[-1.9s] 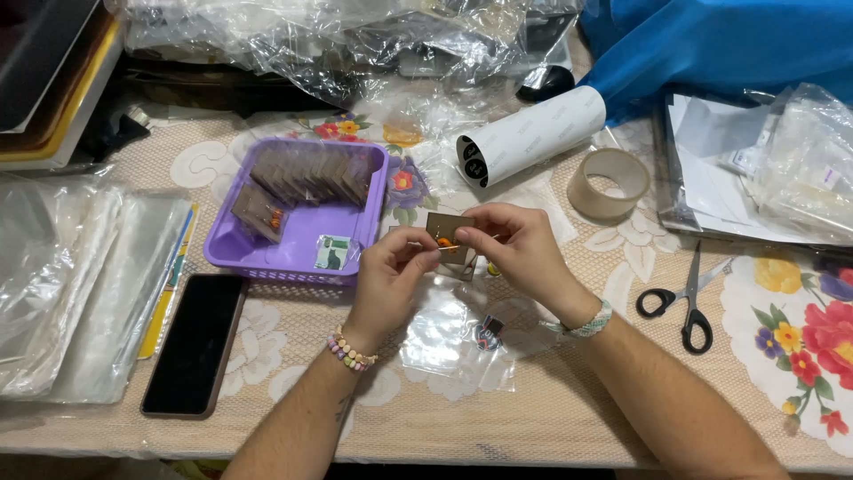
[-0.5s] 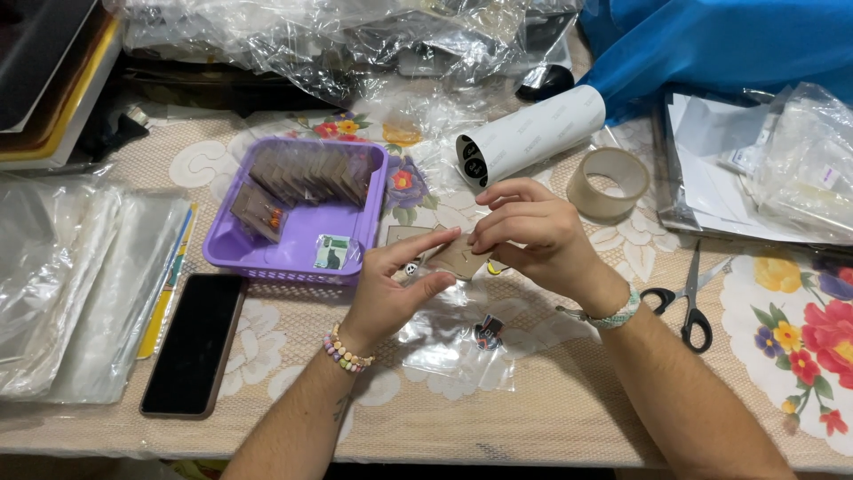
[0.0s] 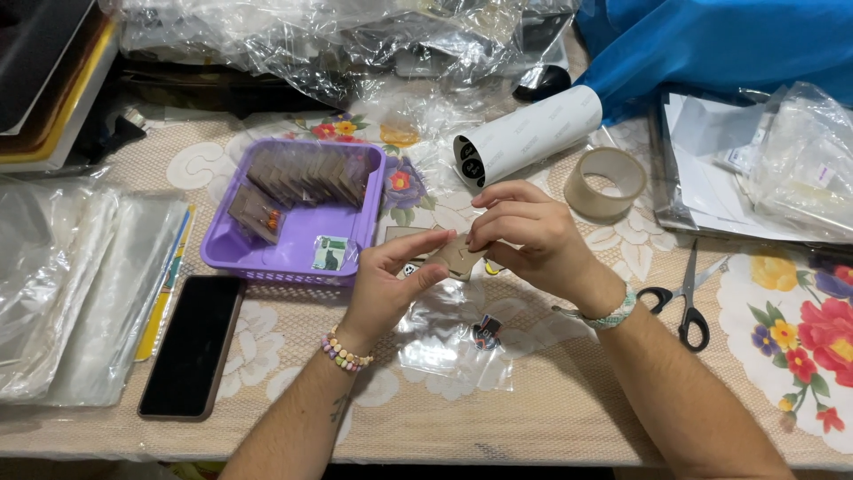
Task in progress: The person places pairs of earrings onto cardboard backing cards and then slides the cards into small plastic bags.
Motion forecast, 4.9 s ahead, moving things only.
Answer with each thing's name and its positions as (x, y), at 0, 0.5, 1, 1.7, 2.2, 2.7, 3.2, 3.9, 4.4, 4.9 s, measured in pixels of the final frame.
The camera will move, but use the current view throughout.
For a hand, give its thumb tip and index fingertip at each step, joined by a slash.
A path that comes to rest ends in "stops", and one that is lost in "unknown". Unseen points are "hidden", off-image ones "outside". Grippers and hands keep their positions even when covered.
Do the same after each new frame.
bagged card with orange earrings: (456, 257) (446, 259) (447, 259) (441, 252) (447, 261) (451, 269) (447, 256) (402, 241) (267, 211) (274, 216)
left hand: (456, 272)/(449, 230) (464, 279)/(456, 233) (445, 253)/(448, 238) (435, 247)/(435, 228) (439, 267)/(437, 248) (448, 282)/(437, 263) (436, 250)/(433, 240) (371, 237)/(375, 236) (243, 197)/(239, 200) (256, 209)/(251, 218)
right hand: (470, 238)/(470, 247) (463, 239)/(456, 238) (459, 238)/(454, 224) (448, 245)/(445, 238) (455, 243)/(453, 239) (449, 249)/(447, 244) (450, 248)/(445, 232) (462, 221)/(457, 209) (448, 239)/(445, 234) (448, 239)/(445, 236)

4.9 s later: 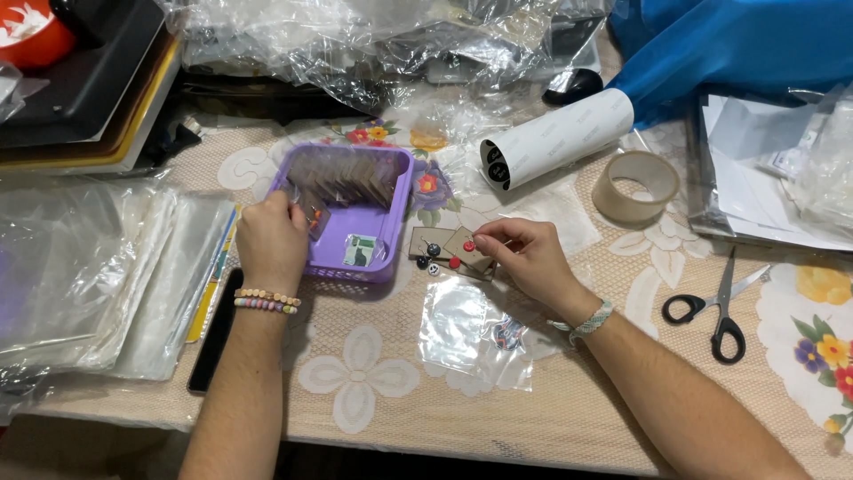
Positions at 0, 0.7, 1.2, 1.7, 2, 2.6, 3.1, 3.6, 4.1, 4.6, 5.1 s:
small clear plastic bag: (461, 324) (461, 324) (461, 324) (466, 330) (465, 315) (473, 273) (474, 271) (519, 260) (495, 271) (469, 278) (477, 280)
left hand: (294, 210)/(290, 218) (295, 212)/(282, 213) (397, 218)/(400, 211) (476, 324)/(474, 308) (475, 315)/(486, 301) (486, 280)/(482, 249) (477, 273)/(471, 234) (476, 277)/(481, 262) (501, 310)/(476, 240) (475, 276)/(477, 277) (489, 291)/(492, 294)
right hand: (471, 241)/(468, 238) (474, 239)/(472, 236) (488, 235)/(486, 223) (490, 304)/(487, 293) (484, 314)/(481, 304) (488, 298)/(489, 273) (504, 284)/(510, 239) (565, 240)/(578, 218) (527, 267)/(539, 239) (494, 288)/(490, 304) (484, 303)/(484, 307)

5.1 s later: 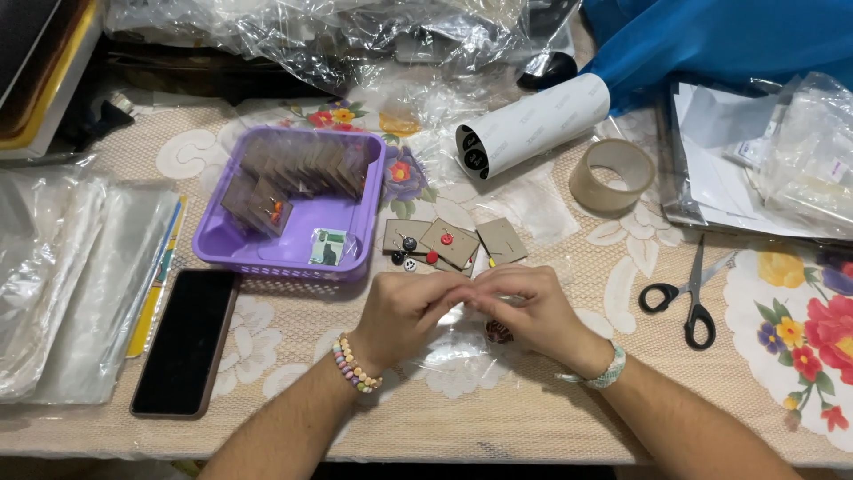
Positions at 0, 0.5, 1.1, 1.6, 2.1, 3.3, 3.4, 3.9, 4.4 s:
black smartphone: (185, 343) (185, 343) (190, 327) (289, 353) (328, 363) stops
small clear plastic bag: (469, 285) (503, 260) (492, 266) (492, 272) hidden hidden hidden hidden hidden
left hand: (473, 290)/(475, 292) (383, 261)/(374, 243) (227, 326)/(163, 302) (322, 354)/(262, 321) (278, 308)/(279, 299) (289, 308)/(291, 305) (289, 310)/(291, 305) (288, 310)/(291, 305) (358, 397)/(285, 345)
right hand: (466, 301)/(465, 305) (519, 246)/(505, 251) (507, 252)/(498, 248) (499, 260)/(490, 250) (394, 393)/(361, 376) (352, 369)/(314, 361) (360, 365)/(324, 355) (365, 392)/(337, 389) (406, 290)/(377, 285)

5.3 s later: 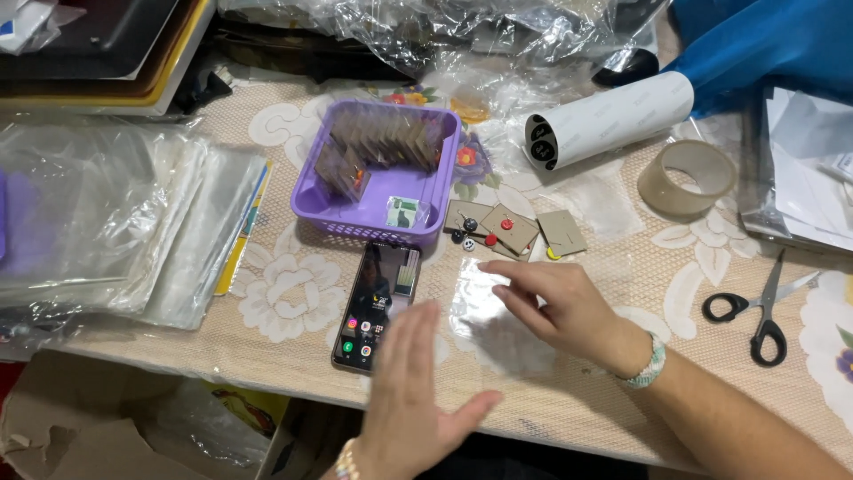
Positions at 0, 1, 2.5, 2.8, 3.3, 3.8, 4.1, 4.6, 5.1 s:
small clear plastic bag: hidden (560, 302) (545, 219) (552, 219) (534, 191) (528, 193) (538, 177) (530, 170) (527, 168)
card with yellow earrings: (561, 233) (561, 233) (561, 233) (561, 233) (561, 233) (561, 233) (561, 233) (557, 233) (555, 214)
left hand: (499, 394)/(439, 303) (489, 286)/(463, 220) (525, 188)/(556, 158) (551, 194)/(566, 166) (531, 161)/(543, 146) (544, 171)/(537, 138) (535, 153)/(543, 146) (532, 150)/(533, 144) (529, 150)/(530, 146)
right hand: (495, 295)/(482, 270) (553, 289)/(543, 276) (559, 227)/(549, 256) (573, 241)/(547, 257) (572, 215)/(558, 216) (528, 192)/(522, 182) (537, 184)/(536, 179) (574, 258)/(555, 227) (551, 216)/(560, 219)

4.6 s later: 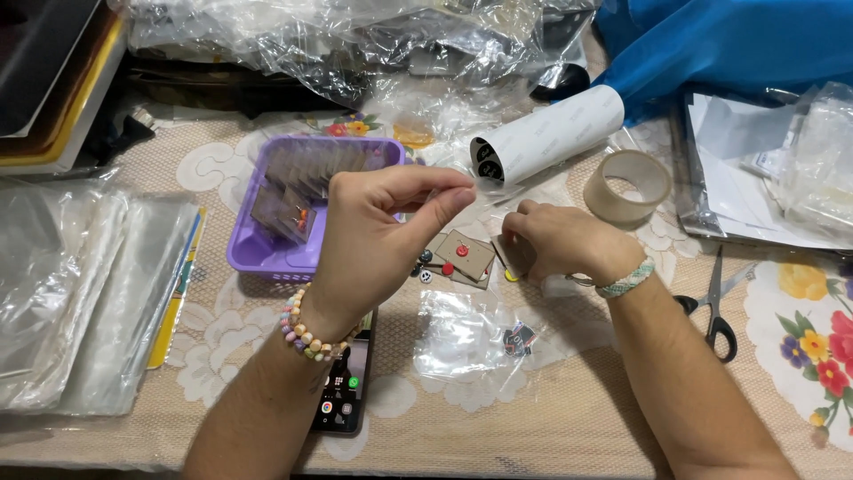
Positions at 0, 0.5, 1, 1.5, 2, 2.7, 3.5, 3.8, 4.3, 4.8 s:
small clear plastic bag: (473, 213) (471, 211) (490, 223) (537, 267) (551, 290) (560, 294) (532, 268) (533, 264) (516, 249) (509, 249)
card with yellow earrings: (514, 255) (510, 238) (560, 168) (652, 276) (700, 361) (595, 315) (577, 252) (573, 247) (557, 238) (561, 229)
left hand: (473, 194)/(473, 186) (471, 192)/(471, 187) (487, 207)/(489, 200) (528, 282)/(522, 261) (535, 304)/(526, 282) (528, 317)/(533, 288) (529, 273)/(535, 249) (534, 269)/(539, 250) (525, 259)/(522, 243) (531, 272)/(527, 272)
right hand: (534, 279)/(512, 248) (505, 241)/(515, 243) (592, 166)/(595, 147) (707, 276)/(748, 267) (773, 393)/(784, 353) (644, 309)/(654, 299) (596, 245)/(601, 219) (595, 229)/(594, 210) (573, 245)/(560, 220) (549, 246)/(560, 209)

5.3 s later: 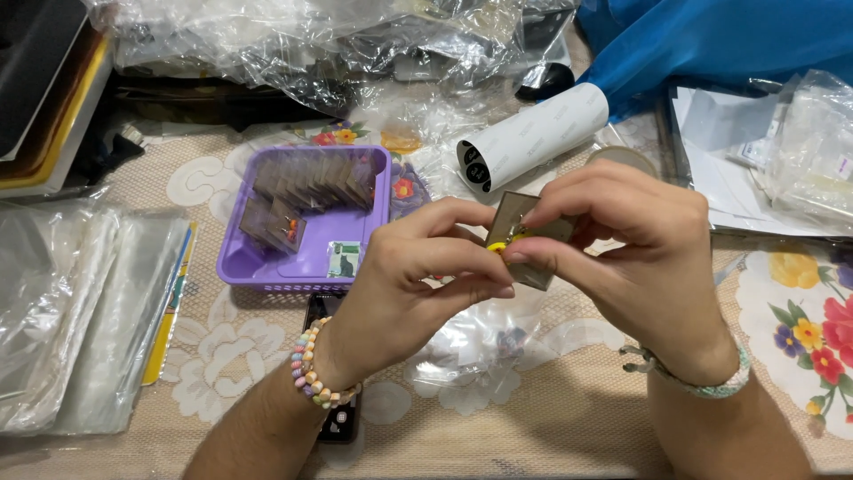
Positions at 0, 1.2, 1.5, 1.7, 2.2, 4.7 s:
small clear plastic bag: (480, 253) (484, 282) (484, 286) (483, 285) (467, 278) (439, 230)
card with yellow earrings: (528, 240) (529, 310) (528, 315) (533, 312) (544, 308) (491, 217)
left hand: (509, 290)/(511, 279) (506, 311)/(518, 275) (507, 304)/(515, 284) (500, 316)/(519, 274) (491, 322)/(510, 244) (481, 235)/(490, 214)
right hand: (504, 245)/(526, 230) (591, 306)/(566, 305) (605, 311)/(583, 317) (600, 311)/(595, 312) (618, 328)/(603, 323) unknown

